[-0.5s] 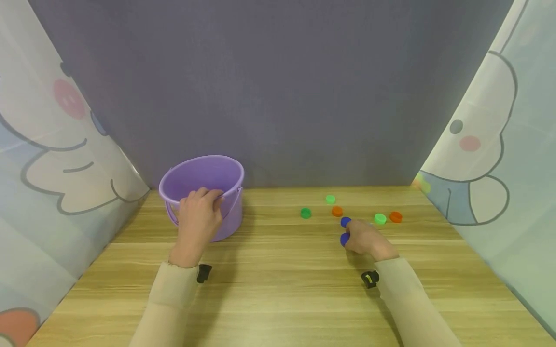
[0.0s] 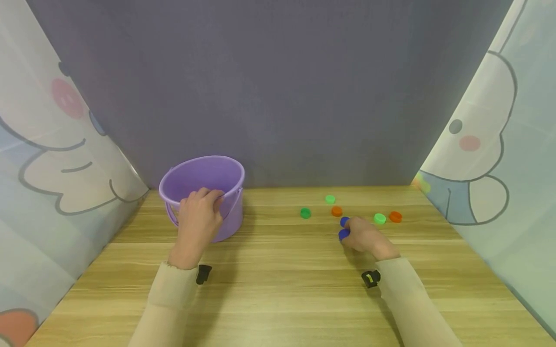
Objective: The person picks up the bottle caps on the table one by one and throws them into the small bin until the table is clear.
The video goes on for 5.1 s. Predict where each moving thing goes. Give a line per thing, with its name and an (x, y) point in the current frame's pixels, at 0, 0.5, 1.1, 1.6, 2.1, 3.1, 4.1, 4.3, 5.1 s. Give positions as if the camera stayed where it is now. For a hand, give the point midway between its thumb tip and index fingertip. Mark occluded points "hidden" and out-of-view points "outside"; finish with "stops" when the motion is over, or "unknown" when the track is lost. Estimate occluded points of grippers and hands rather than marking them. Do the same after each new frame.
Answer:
purple plastic bucket: (203, 197) (204, 198) (210, 199) (217, 200) (224, 201) (232, 202) (246, 205) (249, 207) (254, 209)
dark blue bottle cap: (344, 234) (342, 232) (340, 228) (338, 225) (336, 222) (334, 216) (333, 214) (333, 212) (331, 207)
left hand: (218, 200) (216, 202) (215, 208) (219, 210) (223, 213) (229, 216) (238, 222) (240, 223) (244, 226)
right hand: (348, 244) (343, 237) (340, 234) (339, 229) (335, 228) (335, 219) (334, 218) (335, 216) (333, 211)

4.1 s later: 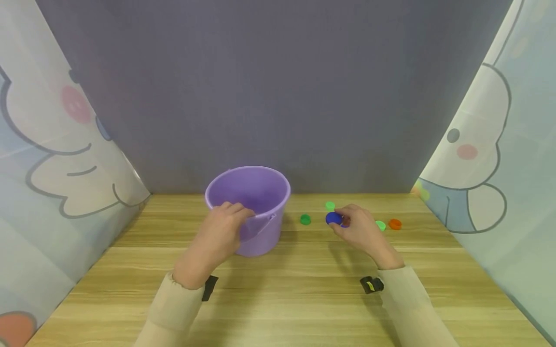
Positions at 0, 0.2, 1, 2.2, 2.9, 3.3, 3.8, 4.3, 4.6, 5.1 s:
purple plastic bucket: (248, 209) (251, 210) (256, 212) (264, 215) (266, 217) stops
dark blue bottle cap: (334, 219) (333, 217) (332, 212) (335, 204) (339, 199) (341, 196) (342, 196) (337, 197) (329, 197) (312, 195)
left hand: (240, 226) (242, 227) (246, 229) (253, 234) (254, 236) (254, 236) (256, 239) (265, 241) stops
right hand: (335, 223) (335, 221) (334, 216) (337, 207) (341, 202) (343, 199) (344, 198) (340, 200) (331, 200) (313, 198)

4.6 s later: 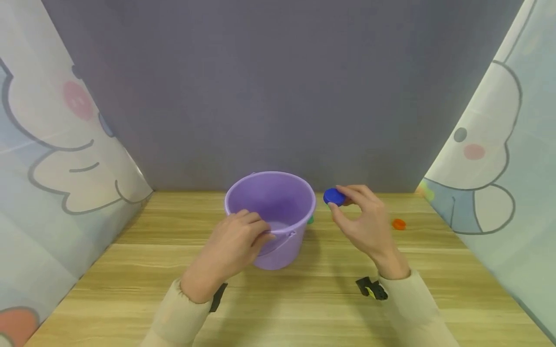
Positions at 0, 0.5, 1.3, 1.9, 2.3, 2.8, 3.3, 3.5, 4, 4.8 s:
dark blue bottle cap: (334, 197) (317, 194) (300, 194) (291, 190) (286, 188) (282, 190) hidden hidden hidden hidden
right hand: (336, 199) (318, 197) (299, 197) (289, 191) (284, 189) (281, 188) (287, 184) (289, 183) (297, 172) (316, 161)

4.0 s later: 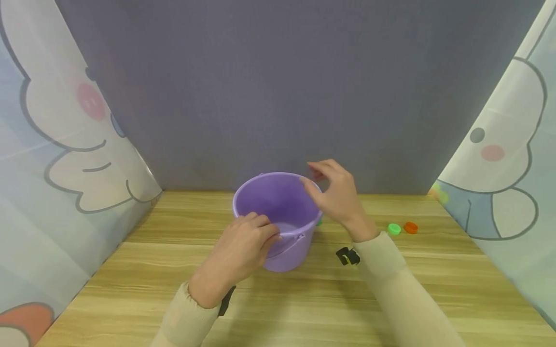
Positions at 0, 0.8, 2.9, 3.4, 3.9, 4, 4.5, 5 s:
dark green bottle cap: (320, 222) (320, 222) hidden hidden hidden hidden hidden (327, 212)
right hand: (306, 173) (325, 162) unknown

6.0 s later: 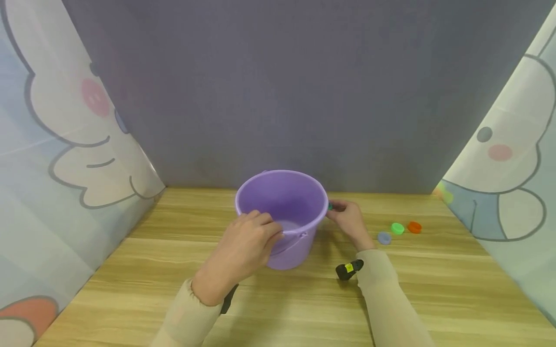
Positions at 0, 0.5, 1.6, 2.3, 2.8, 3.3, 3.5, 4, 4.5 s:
dark green bottle cap: (330, 205) (331, 201) (332, 192) (334, 186) (335, 183) (332, 182) (331, 183) (328, 183) (323, 184)
right hand: (326, 207) (328, 202) (332, 193) (335, 187) (336, 185) (332, 183) (331, 183) (328, 184) (323, 185)

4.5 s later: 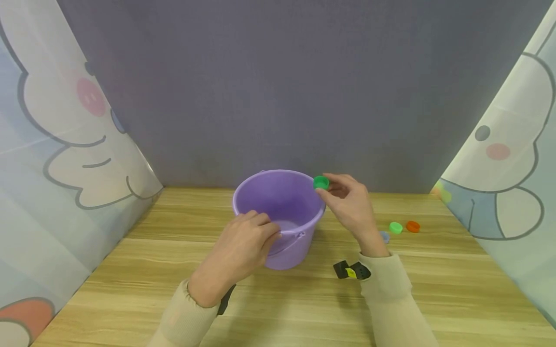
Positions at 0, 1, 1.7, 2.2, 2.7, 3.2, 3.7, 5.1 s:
dark green bottle cap: (321, 183) (310, 185) (301, 189) (299, 190) hidden hidden hidden hidden
right hand: (321, 185) (309, 188) (300, 191) (297, 192) (302, 189) (304, 189) (313, 186) (347, 200)

